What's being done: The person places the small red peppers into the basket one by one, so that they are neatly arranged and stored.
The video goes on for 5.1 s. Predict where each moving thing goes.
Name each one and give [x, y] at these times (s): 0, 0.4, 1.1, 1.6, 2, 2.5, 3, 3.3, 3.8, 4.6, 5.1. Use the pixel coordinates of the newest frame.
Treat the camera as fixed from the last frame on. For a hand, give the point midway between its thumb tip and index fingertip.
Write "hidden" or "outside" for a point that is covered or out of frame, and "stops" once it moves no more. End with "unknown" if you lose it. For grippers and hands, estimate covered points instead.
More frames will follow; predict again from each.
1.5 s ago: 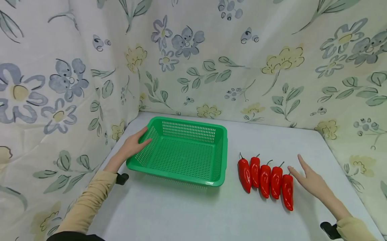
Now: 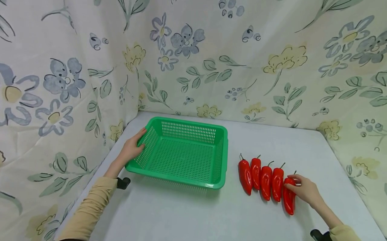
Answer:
red pepper: [290, 195] [291, 194] [279, 180] [256, 170] [238, 164] [210, 159] [185, 155] [175, 154] [167, 155] [157, 158] [158, 161]
right hand: [289, 182] [292, 181] [282, 167] [256, 154] [239, 149] [212, 143] [189, 142] [180, 143] [171, 144] [160, 151] [159, 153]

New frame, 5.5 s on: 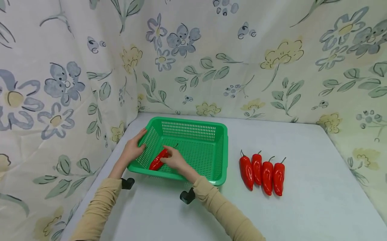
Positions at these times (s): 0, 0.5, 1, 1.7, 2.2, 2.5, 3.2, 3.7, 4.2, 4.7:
right hand: [160, 153] [164, 150] [181, 149] [215, 140] [250, 135] [274, 136] [283, 159] [278, 166] stops

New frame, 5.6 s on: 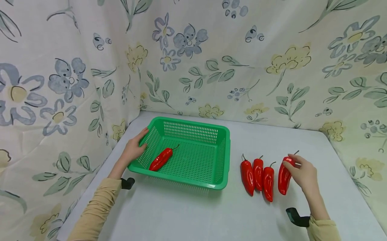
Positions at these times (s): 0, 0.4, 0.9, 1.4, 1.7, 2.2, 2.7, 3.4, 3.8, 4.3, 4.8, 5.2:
red pepper: [285, 175] [286, 167] [264, 162] [236, 158] [220, 157] [197, 158] [187, 158] [175, 159] [172, 160] [166, 160] stops
right hand: [288, 159] [291, 151] [269, 145] [240, 141] [224, 140] [201, 142] [190, 144] [179, 146] [176, 148] [172, 155] [175, 154] [172, 151]

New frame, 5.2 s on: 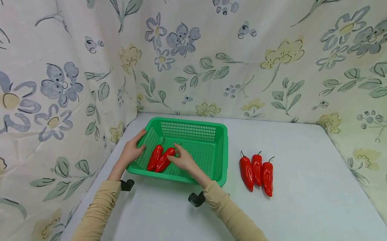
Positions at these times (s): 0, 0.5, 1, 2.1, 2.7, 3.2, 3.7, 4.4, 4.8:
right hand: [170, 150] [174, 146] [189, 144] [257, 141] [272, 154] [268, 165] [267, 167] [271, 167] [274, 162]

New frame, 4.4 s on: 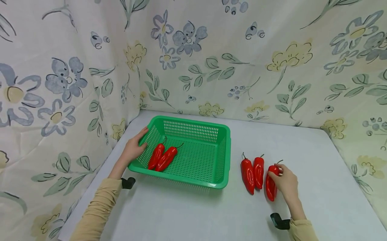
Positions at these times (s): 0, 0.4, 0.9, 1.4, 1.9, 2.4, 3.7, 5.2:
red pepper: [272, 183] [274, 178] [277, 170] [267, 166] [245, 159] [217, 156] [183, 155] [177, 161]
right hand: [274, 171] [278, 165] [283, 156] [274, 150] [252, 142] [222, 140] [188, 143] [179, 158]

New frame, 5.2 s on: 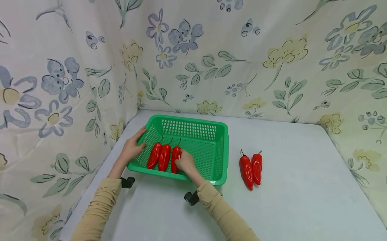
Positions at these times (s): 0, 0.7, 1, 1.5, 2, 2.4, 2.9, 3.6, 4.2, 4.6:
right hand: [178, 156] [182, 154] [188, 150] [206, 146] [230, 140] [250, 138] [261, 143] [257, 158] [257, 159] [262, 157]

